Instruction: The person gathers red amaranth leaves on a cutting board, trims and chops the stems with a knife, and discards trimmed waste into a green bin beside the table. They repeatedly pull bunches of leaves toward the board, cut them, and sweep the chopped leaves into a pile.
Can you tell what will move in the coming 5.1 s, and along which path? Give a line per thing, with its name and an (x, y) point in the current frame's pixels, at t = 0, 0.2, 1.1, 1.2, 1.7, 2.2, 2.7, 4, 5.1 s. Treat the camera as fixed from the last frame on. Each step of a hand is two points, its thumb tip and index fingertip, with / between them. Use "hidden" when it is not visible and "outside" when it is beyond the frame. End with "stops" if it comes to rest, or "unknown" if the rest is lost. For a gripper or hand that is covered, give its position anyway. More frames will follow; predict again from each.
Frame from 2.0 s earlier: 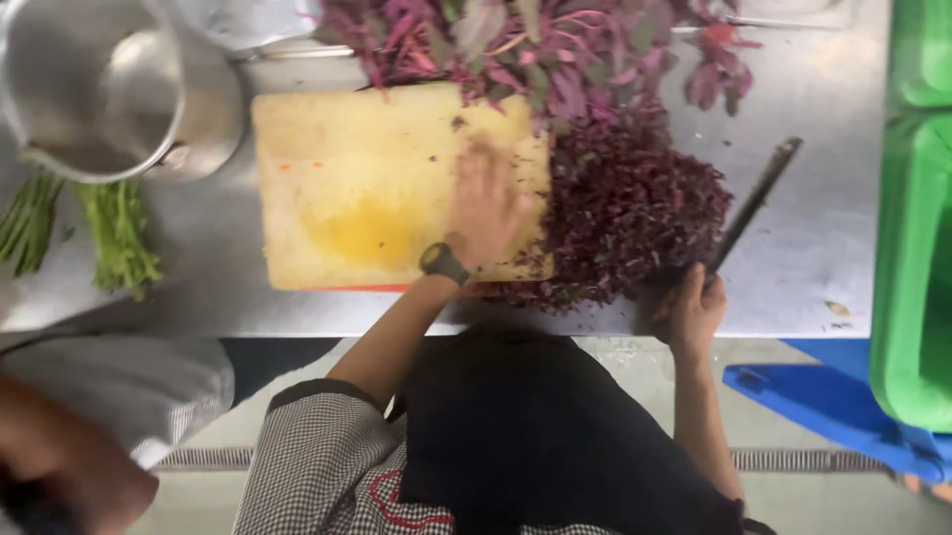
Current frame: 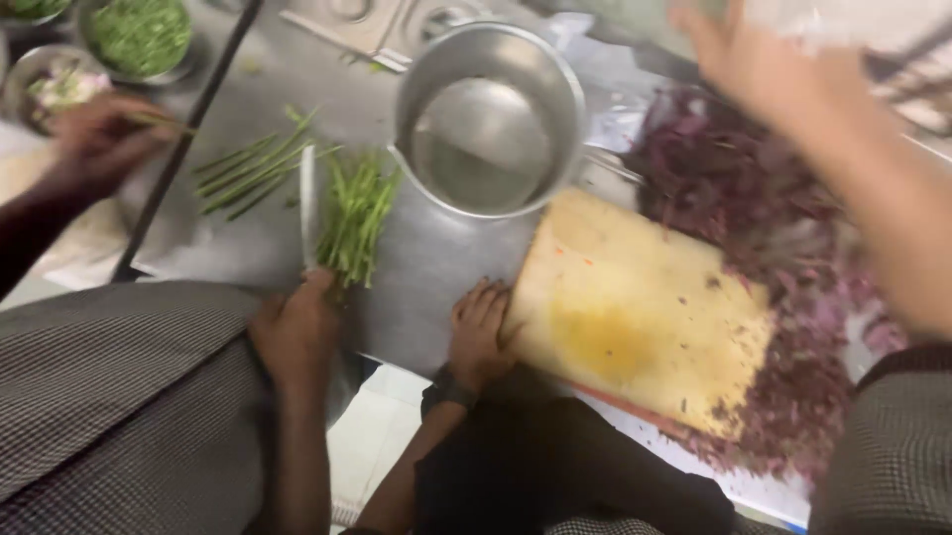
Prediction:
yellow cutting board: (640, 309) (640, 309) (640, 309) hidden hidden hidden hidden (534, 248) (494, 325)
green cutting board: hidden (652, 124) (652, 389) (646, 361) (662, 359) (657, 360) (650, 372) (646, 383) (659, 394)
left hand: (522, 327)/(509, 292) (531, 344)/(521, 308) (493, 350)/(497, 313) (487, 319)/(489, 283) (524, 344)/(527, 311) (679, 286)/(679, 260) (675, 302)/(675, 275) (530, 341)/(507, 312) (524, 324)/(508, 308)
right hand: (700, 85)/(724, 59) (797, 277)/(822, 246) (712, 490)/(716, 464) (699, 469)/(704, 444) (673, 472)/(707, 438) (742, 439)/(775, 432) (751, 427)/(795, 422) (783, 430)/(767, 419) (804, 441)/(776, 427)

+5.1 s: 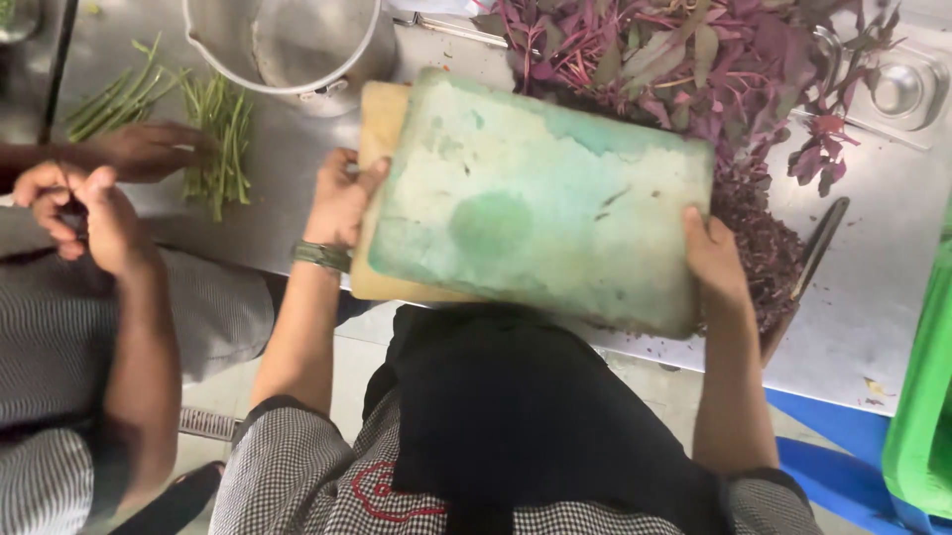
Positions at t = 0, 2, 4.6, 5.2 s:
green cutting board: (543, 205) (479, 180) (467, 216) (498, 204)
right hand: (690, 210)/(674, 215) (599, 169)/(616, 174) (583, 181)/(584, 182) (611, 263)/(633, 242)

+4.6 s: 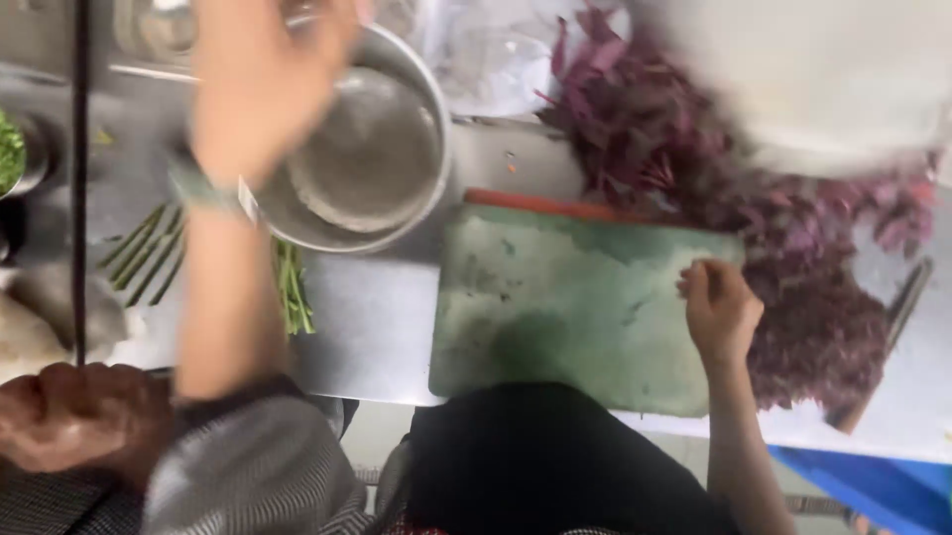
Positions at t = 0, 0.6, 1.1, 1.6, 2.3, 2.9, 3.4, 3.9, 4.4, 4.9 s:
green cutting board: (583, 309) (629, 301) (651, 316) (691, 330) (650, 386) stops
wooden-handled knife: (890, 339) (890, 339) (890, 339) (890, 339) (947, 366) outside (949, 366) outside stops
pile of chopped amaranth: (815, 330) (815, 330) (815, 330) (815, 330) (815, 330) (805, 357) (812, 372) (805, 389) stops
bunch of red amaranth: hidden hidden hidden hidden hidden hidden (903, 207) (844, 283) (649, 276) (879, 212)
left hand: (328, 18)/outside (487, 269)/(446, 244) (491, 265)/(466, 235) (501, 282)/(481, 258) (761, 479)/(798, 460) (819, 443)/(826, 381) (824, 375)/(813, 334) (666, 332)/(664, 306) stops
right hand: (696, 261)/(693, 259) (710, 329)/(735, 309) (719, 338)/(751, 322) (738, 365)/(768, 342) (935, 452)/outside (939, 439)/outside (926, 433)/outside (783, 281)/(790, 245) (941, 135)/outside unknown

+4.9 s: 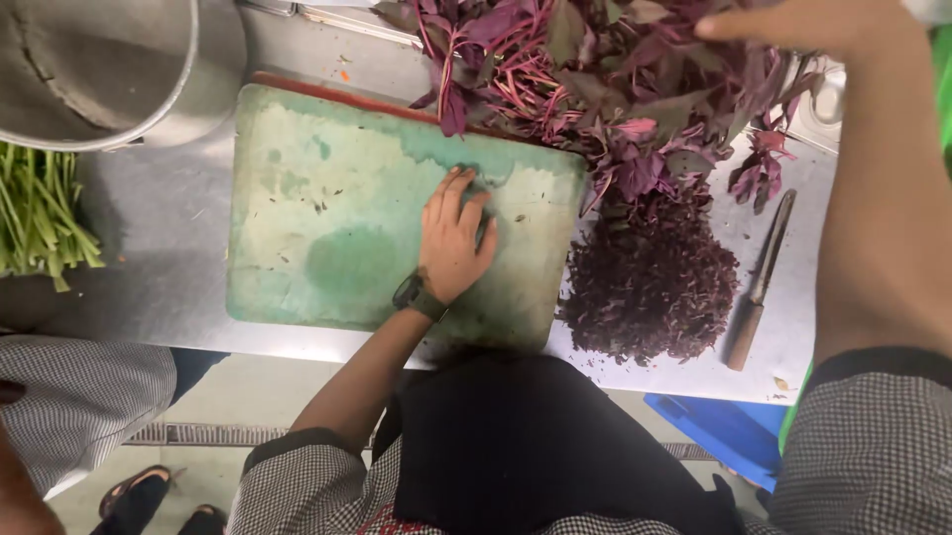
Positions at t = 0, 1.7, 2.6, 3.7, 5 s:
bunch of red amaranth: (669, 59) hidden hidden hidden (805, 448)
left hand: (491, 221)/(486, 194) (492, 228)/(486, 203) (715, 322)/(710, 251) (850, 385)/(871, 376) outside

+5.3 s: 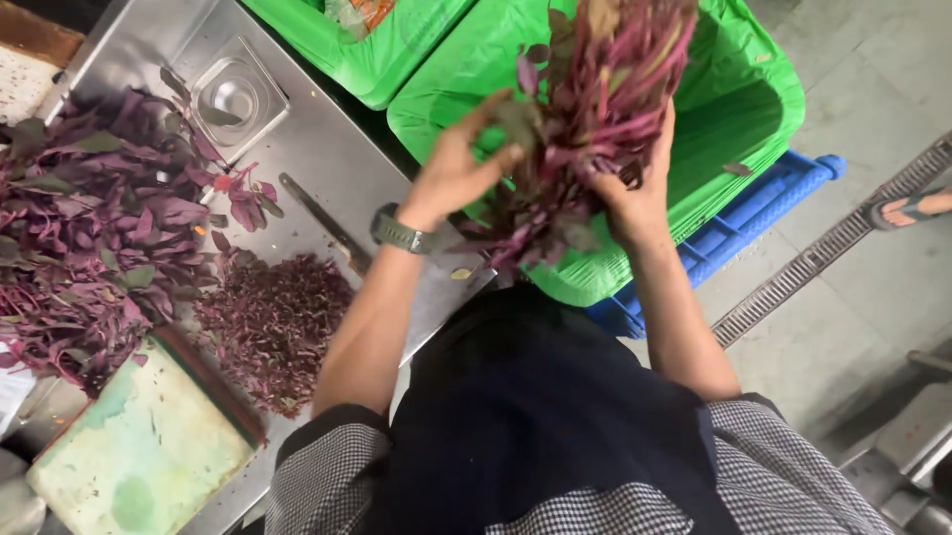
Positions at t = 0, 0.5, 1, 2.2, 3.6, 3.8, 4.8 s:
bunch of red amaranth: (588, 126) (553, 143) (516, 157) (518, 179) (585, 84) (537, 103) (562, 42)
left hand: (515, 152)/(497, 91) (562, 208)/(561, 167) (530, 204)/(527, 188) (512, 214)/(506, 194) (419, 29)/(465, 17) (435, 37)/(487, 38) (583, 37)/(599, 36)
right hand: (590, 170)/(656, 93) (607, 98)/(589, 90) (599, 114)/(620, 72) (585, 150)/(558, 109) (615, 132)/(662, 78) (569, 158)/(589, 108) (591, 150)/(627, 37)

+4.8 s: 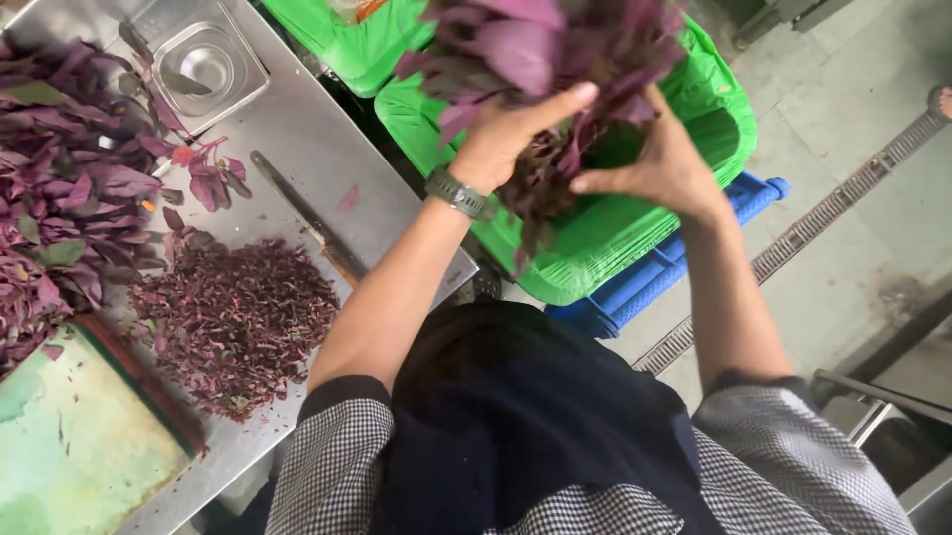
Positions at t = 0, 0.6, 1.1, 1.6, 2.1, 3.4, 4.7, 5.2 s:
bunch of red amaranth: (543, 89) (639, 74) (685, 51) (672, 64) (591, 99) (509, 129) (597, 191) (557, 181)
left hand: (562, 84)/(576, 83) (665, 127)/(628, 8) (575, 62)/outside (623, 181)/(591, 106) (607, 146)/(604, 87) (514, 120)/(520, 100) (580, 174)/(630, 90) (563, 176)/(568, 168)
right hand: (575, 185)/(602, 84) (685, 17)/outside (704, 3)/outside outside (592, 97)/(582, 69) (506, 149)/(494, 110) (613, 209)/(617, 177) (600, 169)/(612, 122)

